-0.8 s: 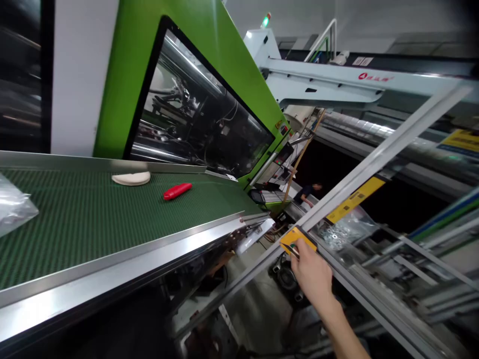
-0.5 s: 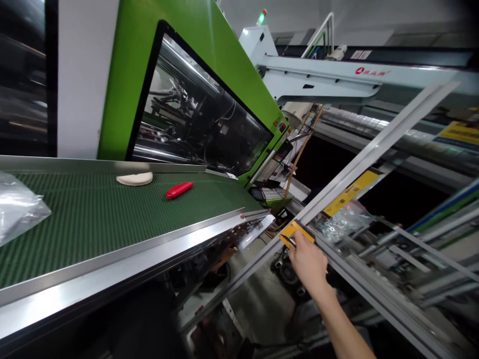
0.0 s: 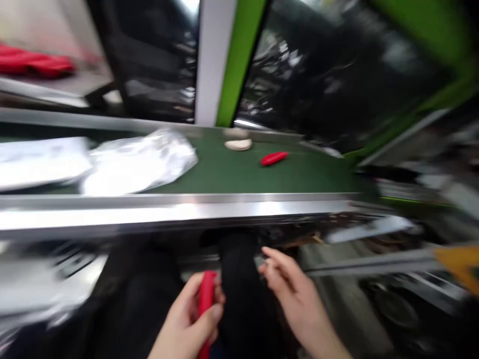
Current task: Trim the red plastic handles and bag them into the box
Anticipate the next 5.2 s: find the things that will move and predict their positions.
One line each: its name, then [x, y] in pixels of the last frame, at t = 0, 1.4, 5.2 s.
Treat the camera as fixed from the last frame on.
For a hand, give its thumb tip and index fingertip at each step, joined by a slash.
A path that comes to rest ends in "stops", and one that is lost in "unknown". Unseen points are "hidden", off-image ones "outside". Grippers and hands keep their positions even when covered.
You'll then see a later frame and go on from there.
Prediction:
red plastic handle: [206, 311] outside [186, 324]
cream-handled trimming knife: [272, 263] [200, 288] hidden
left hand: [229, 298]/[220, 286] [187, 329]/[194, 301] [207, 301]/[203, 269]
right hand: [271, 273]/[264, 255] [221, 300]/[201, 295] unknown

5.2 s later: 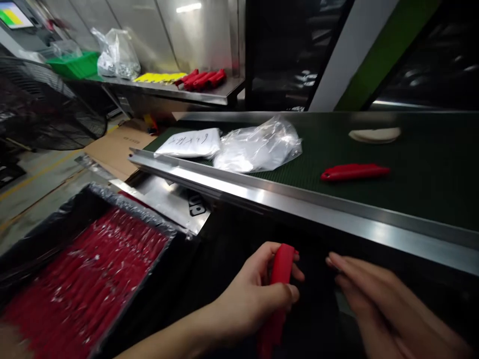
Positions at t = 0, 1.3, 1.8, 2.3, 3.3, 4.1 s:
red plastic handle: [276, 297] [235, 295] [229, 272] [238, 264] [249, 312] [249, 314]
cream-handled trimming knife: hidden [257, 261] [247, 290] [267, 283] [313, 266] [285, 273]
left hand: [305, 295]/[298, 261] [238, 260]/[256, 254] [234, 239]/[250, 234] [240, 228]/[254, 222] [278, 316]/[269, 278] [280, 325]/[270, 280]

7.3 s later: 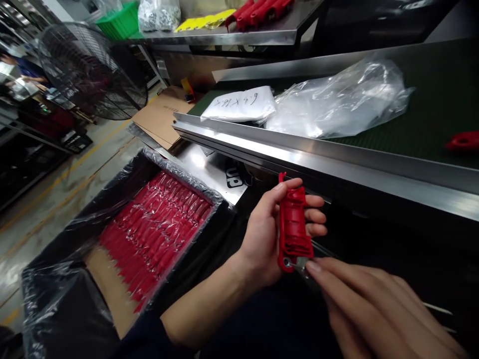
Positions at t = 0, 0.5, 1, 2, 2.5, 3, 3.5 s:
red plastic handle: [294, 225] [298, 219] [270, 211] [272, 234] [275, 227] [322, 244] hidden
cream-handled trimming knife: hidden [312, 265] [362, 212] [449, 119] stops
small clear plastic bag: hidden hidden hidden [343, 112] [315, 232] [330, 226] [317, 241]
left hand: [284, 186]/[306, 182] [286, 181]/[309, 179] [266, 178]/[283, 174] [281, 221]/[284, 220] [307, 229]/[286, 221] [317, 249]/[317, 217] [302, 218]/[294, 220]

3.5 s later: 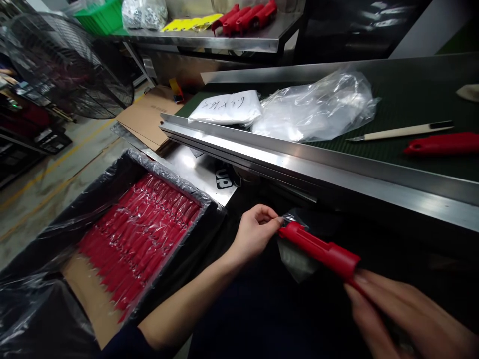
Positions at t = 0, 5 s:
red plastic handle: [449, 145] [259, 250]
left hand: [284, 218]/[277, 220] [272, 249]/[263, 249]

